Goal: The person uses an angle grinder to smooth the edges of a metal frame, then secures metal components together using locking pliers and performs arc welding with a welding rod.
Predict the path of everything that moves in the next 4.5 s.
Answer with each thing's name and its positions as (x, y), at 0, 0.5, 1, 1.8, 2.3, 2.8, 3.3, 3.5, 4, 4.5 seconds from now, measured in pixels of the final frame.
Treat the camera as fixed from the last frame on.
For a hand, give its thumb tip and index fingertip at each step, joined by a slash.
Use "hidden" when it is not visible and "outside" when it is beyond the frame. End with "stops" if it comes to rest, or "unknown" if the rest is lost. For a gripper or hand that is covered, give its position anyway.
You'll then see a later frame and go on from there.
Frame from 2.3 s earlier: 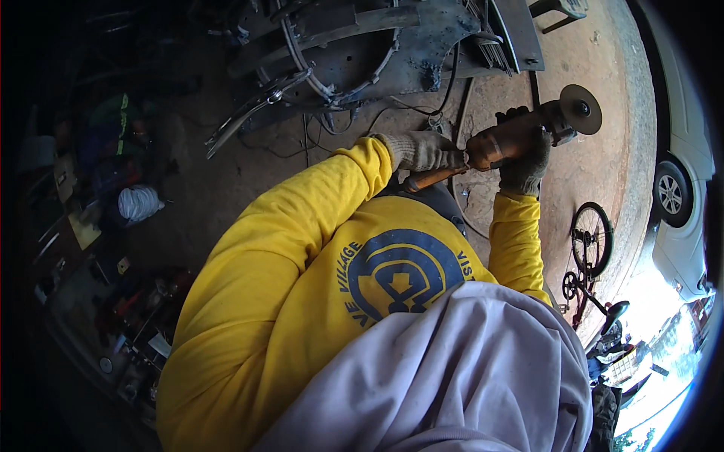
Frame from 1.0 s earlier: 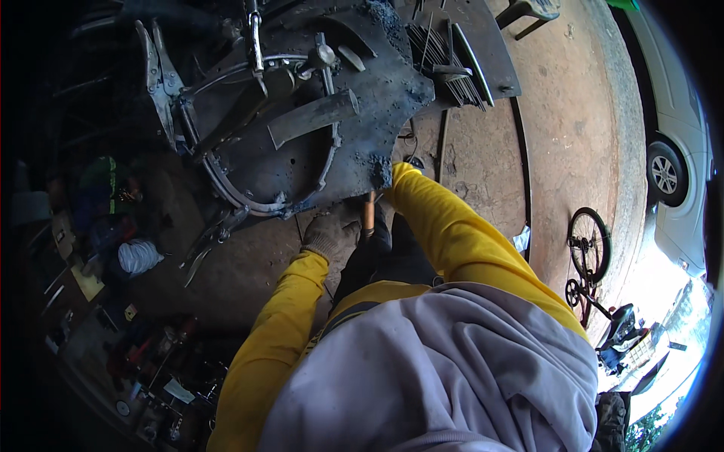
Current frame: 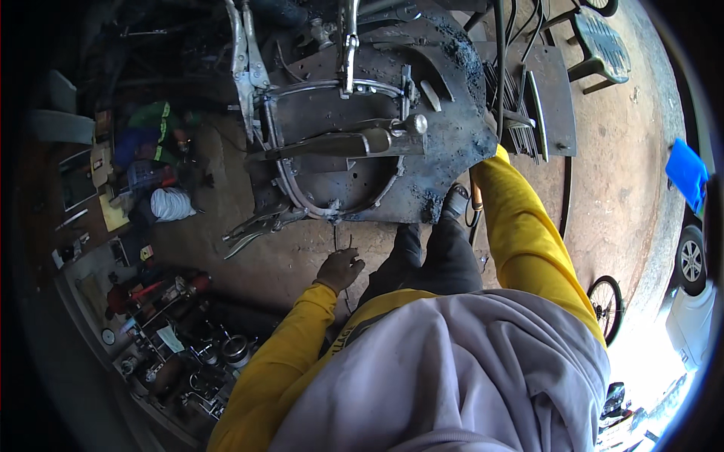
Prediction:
thin curved metal rod: (350, 242) (372, 243) (444, 265) (481, 211) (387, 186) (385, 158) (380, 147) (384, 147) (375, 152) (373, 161)
left hand: (361, 263)/(356, 252) (368, 255)/(367, 251) (436, 285)/(442, 264) (248, 223)/(247, 197) (284, 115)/(308, 97) (328, 81)/(356, 67) (321, 80)/(347, 64) (345, 82)/(372, 71) (361, 93)/(397, 89) (348, 90)/(375, 101)
right hand: (472, 114)/(485, 110) (462, 147)/(471, 129) (454, 267)/(452, 242) (458, 235)/(463, 223) (375, 202)/(383, 195) (360, 200)/(372, 188) (359, 197)/(367, 187) (364, 196)/(370, 187) (355, 197)/(365, 188) (388, 198)/(384, 177)

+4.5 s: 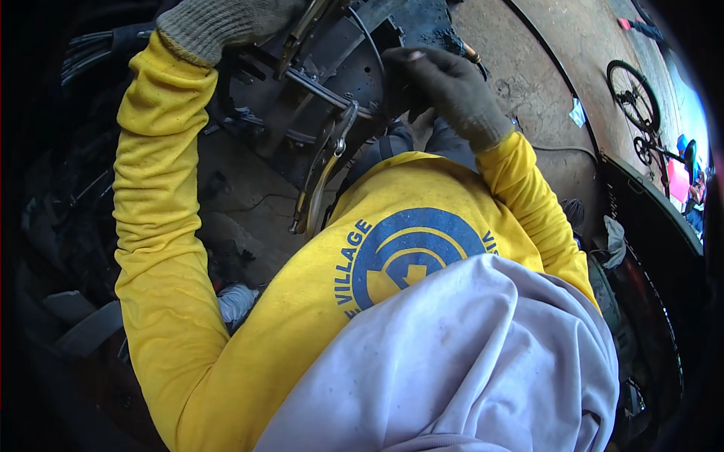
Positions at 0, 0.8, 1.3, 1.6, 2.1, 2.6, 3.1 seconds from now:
thin curved metal rod: (369, 40) (379, 44) (375, 42) (376, 50) (368, 42) (377, 60) (373, 48)
left hand: outside outside outside outside (302, 14)/(321, 1) (299, 31)/outside (307, 31)/outside
right hand: (409, 59)/(389, 56) (382, 103)/(381, 89) (381, 103)/(380, 92) (396, 96)/(388, 91) (384, 97)/(381, 90) (382, 97)/(379, 102) (384, 101)/(386, 107)

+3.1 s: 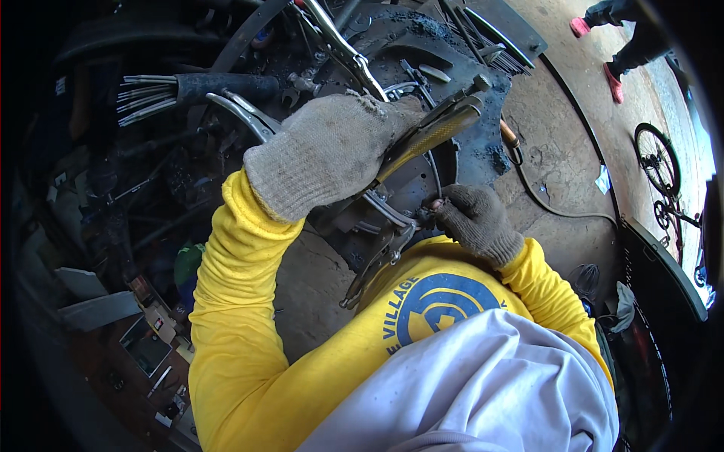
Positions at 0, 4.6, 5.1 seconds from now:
right hand: (433, 206)/(433, 207) (515, 202)/(501, 184) (511, 210)/(508, 193)

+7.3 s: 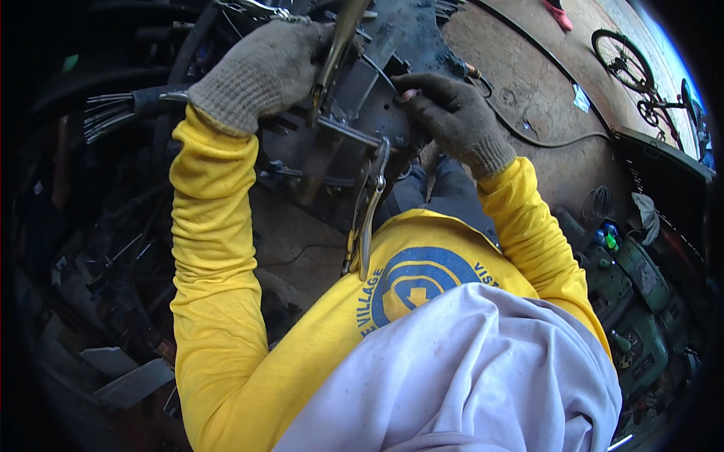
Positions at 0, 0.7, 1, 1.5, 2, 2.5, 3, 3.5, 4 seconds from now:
thin curved metal rod: (379, 71) (374, 81) (382, 88) (387, 85) (394, 91) (392, 79) (387, 74) (378, 77) (382, 76)
left hand: (316, 57)/(327, 42) (311, 80)/(328, 55) (308, 78)/(323, 60) (300, 58)/(310, 44) (305, 45)/(315, 38) (321, 50)/(335, 40) (327, 69)/(339, 55) (315, 82)/(332, 62) (323, 62)/(340, 48)
right hand: (409, 99)/(398, 85) (397, 112)/(390, 103) (420, 91)/(401, 86) (462, 108)/(448, 96) (490, 140)/(479, 129) (497, 128)/(487, 118) outside unknown

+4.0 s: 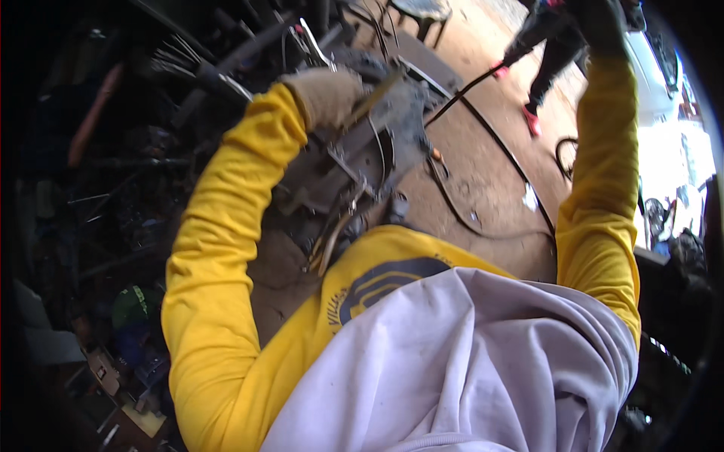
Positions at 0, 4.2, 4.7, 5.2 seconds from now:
thin curved metal rod: (376, 138) (378, 154) stops
electrode holder with welding rod: (554, 20) (437, 276) (433, 274) (432, 273)
left hand: (342, 112)/(356, 107) (339, 105)/(353, 96) stops
right hand: outside (411, 289)/(423, 274) stops

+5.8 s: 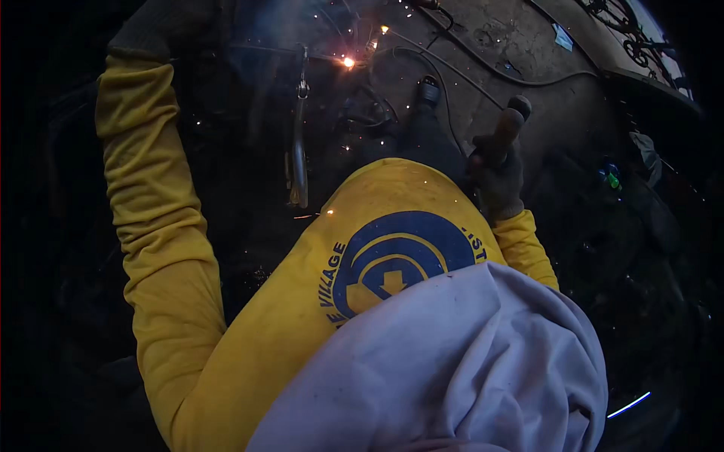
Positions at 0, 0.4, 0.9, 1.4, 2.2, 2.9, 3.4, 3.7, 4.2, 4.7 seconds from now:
thin curved metal rod: (333, 23) (326, 11) (323, 2) (293, 32) (266, 22) stops
electrode holder with welding rod: (507, 129) (529, 117) (569, 30) outside outside outside outside outside stops
left hand: outside outside outside (228, 9)/outside (302, 8)/(228, 33) (295, 12)/(198, 100) (302, 15)/(212, 83) (312, 32)/(221, 37) (302, 24)/(212, 53) (316, 51)/(285, 66)
right hand: (470, 158)/(476, 140) (486, 144)/(492, 127) (519, 57)/(519, 43) outside outside outside outside outside outside outside

